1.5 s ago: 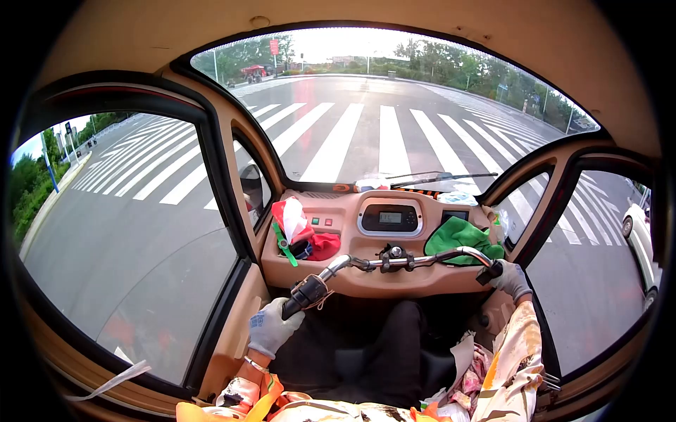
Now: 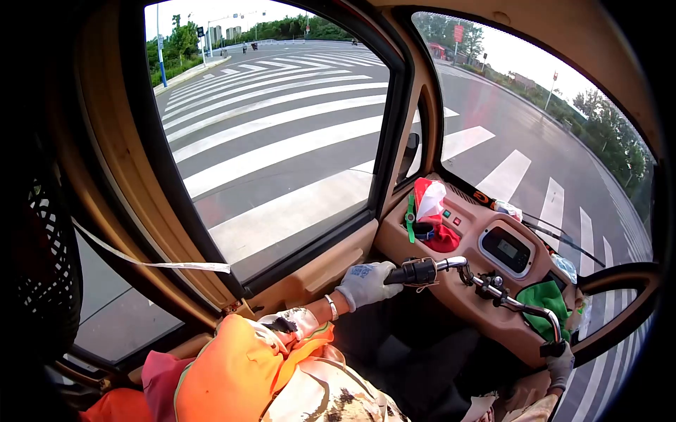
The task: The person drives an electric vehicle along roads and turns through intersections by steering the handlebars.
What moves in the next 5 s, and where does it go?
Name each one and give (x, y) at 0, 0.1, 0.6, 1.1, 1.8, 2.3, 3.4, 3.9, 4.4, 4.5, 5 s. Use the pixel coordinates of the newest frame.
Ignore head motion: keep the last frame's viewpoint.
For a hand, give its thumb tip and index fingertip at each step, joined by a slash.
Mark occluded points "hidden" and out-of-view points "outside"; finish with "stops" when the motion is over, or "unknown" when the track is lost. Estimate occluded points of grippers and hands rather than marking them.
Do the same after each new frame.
chrome handlebar with black grips: (491, 289) (491, 289) (493, 292) (495, 289) (508, 298) (510, 296) (498, 287) stops

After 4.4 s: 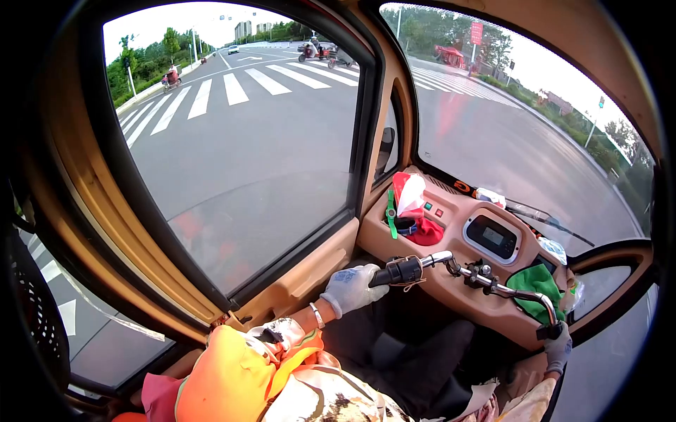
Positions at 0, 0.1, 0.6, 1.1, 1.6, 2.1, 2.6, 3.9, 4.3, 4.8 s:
chrome handlebar with black grips: (480, 279) (479, 277) (482, 278) (479, 279) (486, 278) (488, 277) (489, 281) (496, 293) (495, 289) (487, 282)
left hand: (386, 290)/(379, 276) (386, 289)/(379, 275) (387, 288)/(381, 274) (387, 288)/(379, 275) (390, 287)/(382, 273) (387, 287)/(379, 273) (387, 288)/(379, 273) (383, 277)/(380, 265) (385, 284)/(378, 269) (386, 285)/(378, 272)
right hand: (547, 336)/(555, 326) (549, 335)/(556, 325) (550, 338)/(555, 327) (551, 338)/(556, 327) (545, 344)/(557, 329) (545, 342)/(556, 329) (545, 340)/(555, 329) (538, 343)/(545, 338) (540, 345)/(549, 335) (540, 345)/(549, 332)

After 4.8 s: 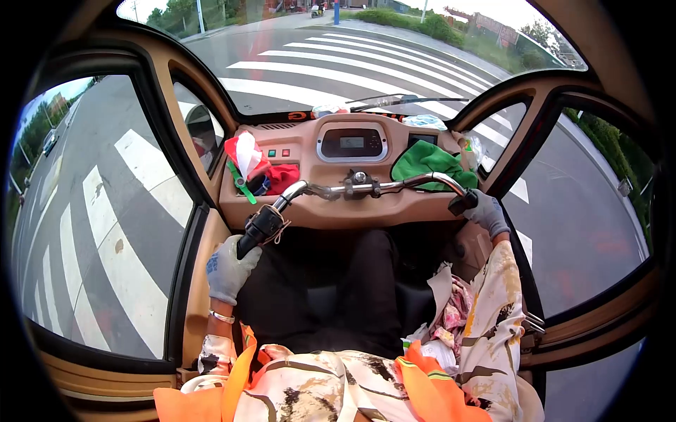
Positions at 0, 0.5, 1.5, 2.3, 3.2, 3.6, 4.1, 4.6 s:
left hand: (259, 251)/(247, 244) (260, 253)/(245, 244) (263, 264)/(248, 255) (249, 241)/(237, 235) (256, 256)/(245, 250) (260, 261)/(248, 254) (262, 262)/(247, 253) (264, 267)/(250, 256)
right hand: (463, 212)/(465, 196) (463, 210)/(466, 195) (466, 207)/(468, 191) (456, 220)/(459, 204) (463, 209)/(464, 193) (463, 201)/(465, 188) (469, 194)/(469, 177) (469, 187)/(472, 173)

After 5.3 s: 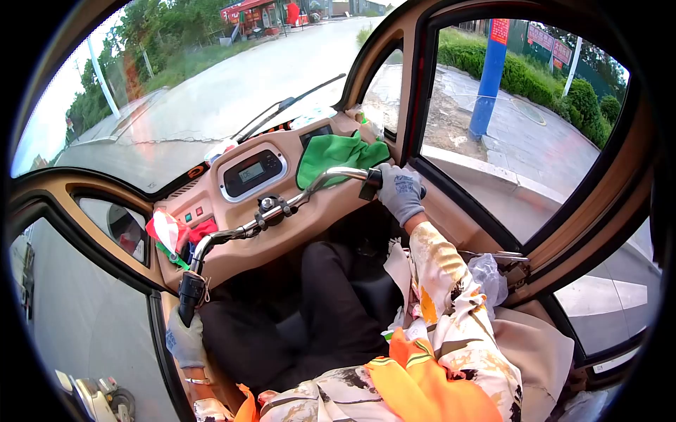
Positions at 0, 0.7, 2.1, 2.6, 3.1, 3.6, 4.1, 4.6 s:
chrome handlebar with black grips: (272, 213) (269, 203) (262, 209) (261, 216) (263, 215) (259, 217) (259, 225) (267, 217)
left hand: (196, 314)/(184, 308) (162, 271)/(155, 260) (176, 288)/(169, 283) (197, 310)/(187, 306) (200, 313)/(190, 311) (195, 309)/(186, 307) (195, 312)/(187, 311) (194, 306)/(184, 304)
right hand: (379, 187)/(383, 173) (372, 219)/(382, 205) (378, 213)/(383, 203) (382, 196)/(384, 184) (381, 194)/(383, 181) (383, 194)/(384, 184) (382, 191)/(381, 181) (382, 200)/(387, 190)

